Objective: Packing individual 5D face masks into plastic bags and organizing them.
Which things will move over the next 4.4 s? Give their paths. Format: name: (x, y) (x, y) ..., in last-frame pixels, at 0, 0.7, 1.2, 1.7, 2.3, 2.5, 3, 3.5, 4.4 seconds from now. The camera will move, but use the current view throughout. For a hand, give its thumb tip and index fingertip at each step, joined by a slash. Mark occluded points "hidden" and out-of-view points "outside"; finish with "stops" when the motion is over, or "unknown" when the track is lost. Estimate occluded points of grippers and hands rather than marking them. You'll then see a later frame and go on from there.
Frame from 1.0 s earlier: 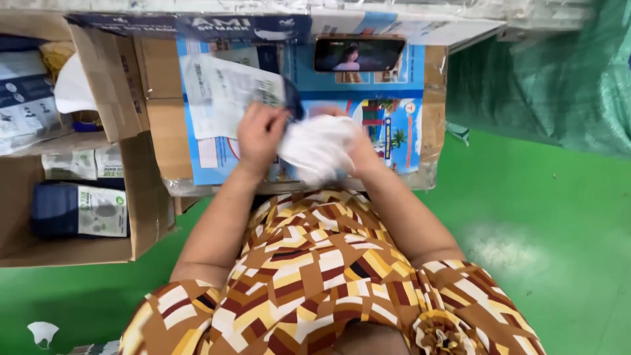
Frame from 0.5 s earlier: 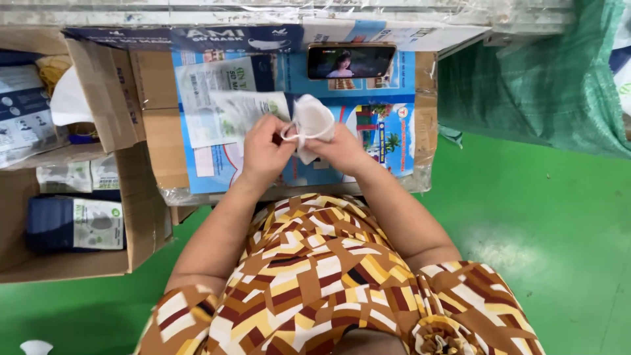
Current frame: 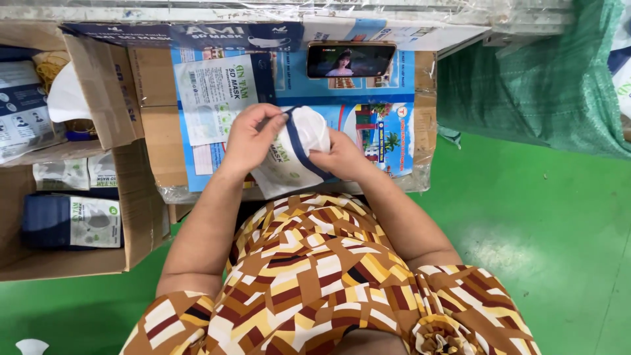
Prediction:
white and navy plastic mask bag: (286, 162) (301, 161) (415, 65) hidden hidden hidden hidden hidden hidden
stack of white face masks: hidden hidden hidden hidden (307, 132) (315, 132) (338, 147) (321, 139) (313, 138)
white and navy plastic mask bag: (223, 97) (223, 97) (223, 97) (223, 97) (223, 97) (223, 97) (223, 97) (225, 93) (293, 167)
left hand: (285, 121)/(283, 114) (300, 137)/(298, 130) (252, 75)/(241, 55) unknown
right hand: (308, 153)/(301, 140) (313, 146)/(313, 132) (445, 113)/(441, 106) (452, 109)/(444, 104) (321, 146)/(332, 111) (312, 157)/(321, 117) (345, 150)/(343, 140) (334, 146)/(327, 131) (307, 161)/(305, 148)

